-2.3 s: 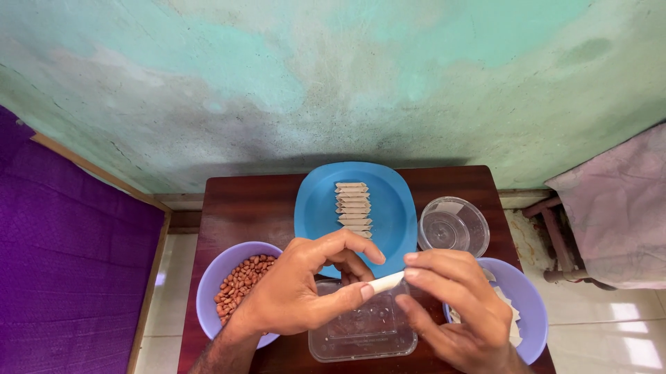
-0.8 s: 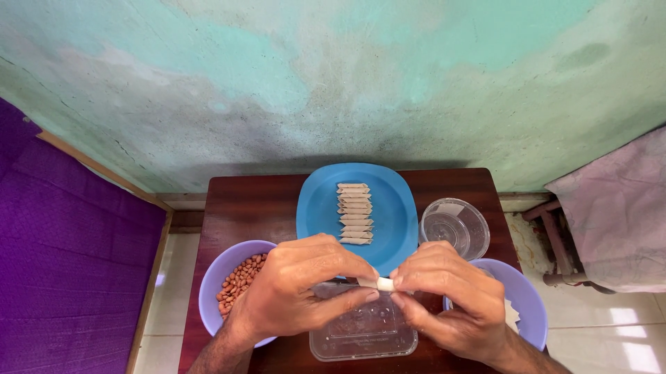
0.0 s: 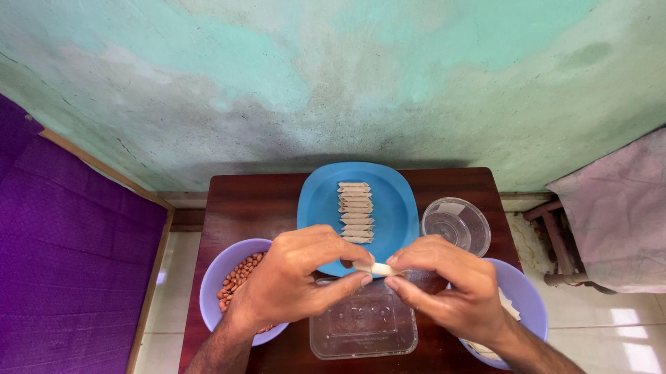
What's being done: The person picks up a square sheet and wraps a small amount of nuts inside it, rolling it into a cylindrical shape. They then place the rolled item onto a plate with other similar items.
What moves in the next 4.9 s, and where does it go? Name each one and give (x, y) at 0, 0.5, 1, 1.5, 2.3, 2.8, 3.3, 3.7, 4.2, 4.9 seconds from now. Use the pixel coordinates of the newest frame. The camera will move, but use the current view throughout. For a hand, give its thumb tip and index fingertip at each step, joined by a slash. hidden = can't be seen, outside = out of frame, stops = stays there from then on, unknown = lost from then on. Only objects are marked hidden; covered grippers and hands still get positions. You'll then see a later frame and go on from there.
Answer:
rolled dough wrapper: (380, 269) (370, 249) (359, 248) (356, 250) (359, 247) stops
left hand: (370, 275)/(368, 265) (355, 254)/(358, 246) (343, 254)/(345, 247) (341, 249)/(345, 243) (343, 245)/(346, 244) (339, 246)/(345, 245) (340, 245)/(344, 244) (341, 248)/(345, 245) (341, 248)/(346, 245) (340, 239)/(339, 249)
right hand: (388, 281)/(393, 266) (383, 254)/(382, 249) (372, 251)/(368, 248) (371, 258)/(369, 254) (367, 251)/(368, 246) (366, 251)/(369, 246) (366, 251)/(370, 247) (366, 249)/(370, 247) (369, 253)/(371, 245) (403, 244)/(397, 243)

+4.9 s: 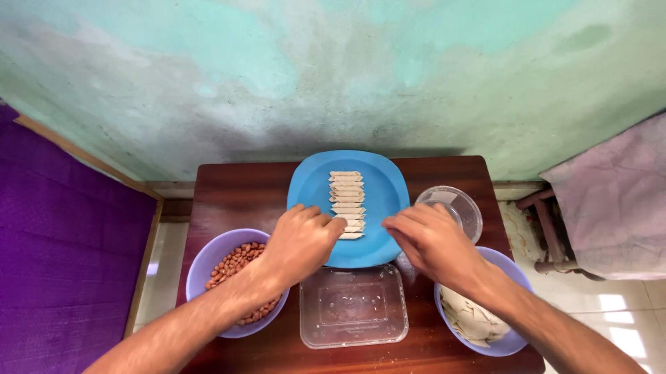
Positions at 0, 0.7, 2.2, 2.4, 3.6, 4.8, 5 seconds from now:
few square dough sheets: hidden hidden (517, 299) (512, 299) (535, 295) hidden hidden
left hand: (329, 227)/(327, 238) (442, 309)/(451, 310) (464, 285)/(470, 281) (482, 275)/(489, 268) (490, 275)/(492, 273) (504, 272)/(503, 263) (515, 278)/(514, 265)
right hand: (391, 232)/(386, 231) (472, 328)/(471, 289) (534, 296)/(523, 280) (536, 300)/(525, 291) (539, 286)/(537, 273) (502, 288)/(528, 278) (490, 293)/(512, 280)

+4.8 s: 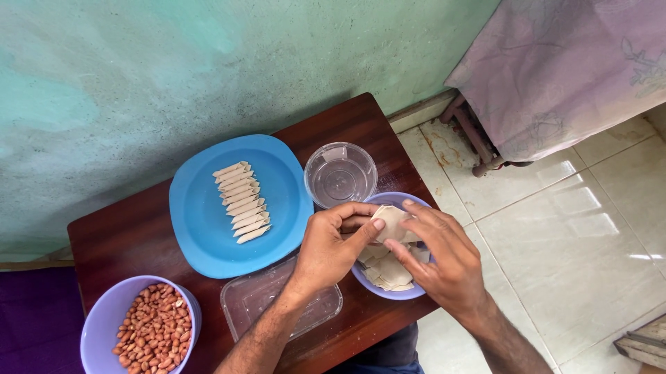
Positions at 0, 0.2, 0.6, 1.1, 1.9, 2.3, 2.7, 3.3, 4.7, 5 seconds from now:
square dough sheet: (390, 223) (390, 225) (387, 229) (418, 222) (406, 222) (406, 222) (406, 222) hidden hidden hidden
square dough sheet: hidden hidden (380, 232) (375, 228) (381, 235) (377, 238) (366, 221) (377, 242) hidden hidden
square dough sheet: hidden hidden hidden hidden (391, 246) (394, 242) (418, 249) (434, 239) hidden hidden
left hand: (383, 224)/(384, 212) (387, 229)/(392, 212) (395, 250)/(393, 212) (378, 237)/(378, 205) (386, 230)/(379, 215) (380, 220)/(371, 203) (347, 201)/(340, 193) (384, 226)/(382, 217) (383, 239)/(386, 225) (388, 247)/(389, 231)
right hand: (386, 240)/(402, 222) (383, 247)/(395, 227) (398, 251)/(395, 232) (434, 229)/(426, 215) (401, 244)/(397, 234) (399, 241)/(401, 225) (414, 253)/(410, 239) (426, 234)/(426, 215) (397, 287)/(399, 273) (394, 283)/(403, 279)

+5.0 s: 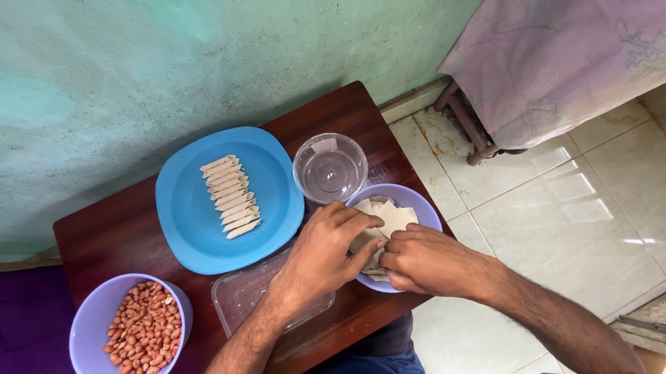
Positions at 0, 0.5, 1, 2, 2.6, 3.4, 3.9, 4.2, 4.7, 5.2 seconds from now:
loose bunch of dough sheets: (389, 220) (391, 238) (380, 219) (380, 223) (356, 203) (385, 220) (361, 200) (354, 193) stops
left hand: (378, 240)/(379, 224) (387, 260)/(391, 219) (377, 228)/(377, 204) (374, 230)/(379, 203) (354, 213)/(356, 188) (360, 214)/(376, 195) (366, 219)/(350, 187) (360, 211)/(346, 184) stops
right hand: (386, 276)/(395, 272) (410, 237)/(406, 237) (395, 226)/(392, 195) (395, 224)/(398, 214) (370, 248)/(368, 227) (407, 223)/(394, 212) (395, 219)/(390, 195) (380, 237)/(378, 223) (379, 255)/(383, 236) (372, 262)/(380, 227)

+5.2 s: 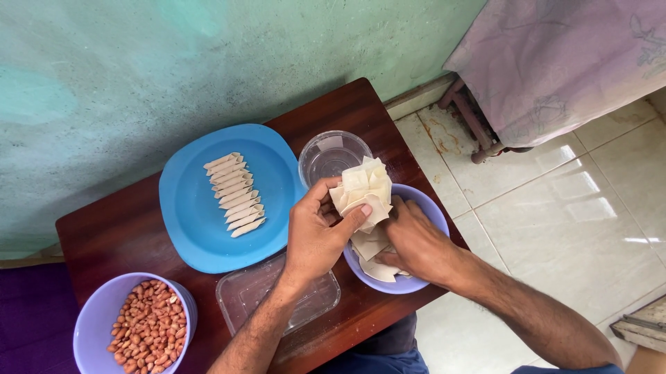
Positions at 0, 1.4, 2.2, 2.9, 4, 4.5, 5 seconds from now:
loose bunch of dough sheets: (364, 192) (370, 196) (395, 230) hidden hidden hidden hidden
stack of dough sheets: (370, 245) (379, 256) (503, 228) (387, 240) hidden hidden hidden
left hand: (372, 209)/(359, 181) (375, 217)/(365, 187) (383, 240)/(389, 222) (368, 277)/(354, 266) (404, 271)/(415, 245) (393, 263)/(401, 232) (382, 259)/(387, 231)
right hand: (378, 261)/(386, 225) (385, 268)/(390, 259) (434, 241)/(425, 211) (380, 263)/(366, 232) (423, 221)/(409, 216) (418, 230)/(422, 233) (404, 234)/(405, 234)

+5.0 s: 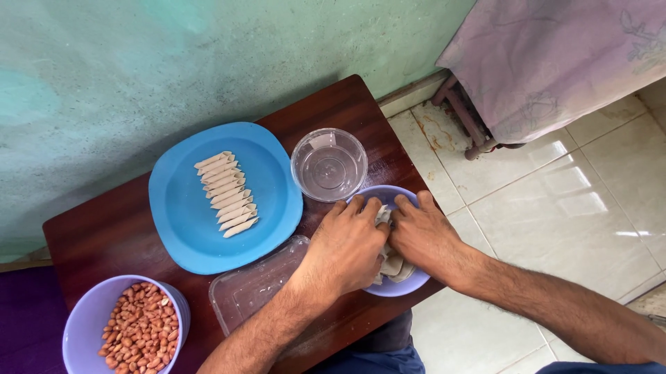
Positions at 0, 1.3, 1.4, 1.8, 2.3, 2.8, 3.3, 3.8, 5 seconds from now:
left hand: (376, 258)/(381, 229) (374, 261)/(373, 234) (374, 261)/(373, 234) (374, 263)/(374, 234) (374, 261)/(372, 232) (374, 263)/(370, 236) (374, 266)/(372, 237) (371, 262)/(372, 224) (305, 271)/(312, 293)
right hand: (398, 232)/(399, 232) (392, 243)/(385, 228) (392, 244)/(383, 227) (395, 237)/(389, 235) (391, 231)/(382, 223) (393, 238)/(386, 232) (393, 233)/(384, 225) (402, 231)/(398, 225) (324, 281)/(321, 272)

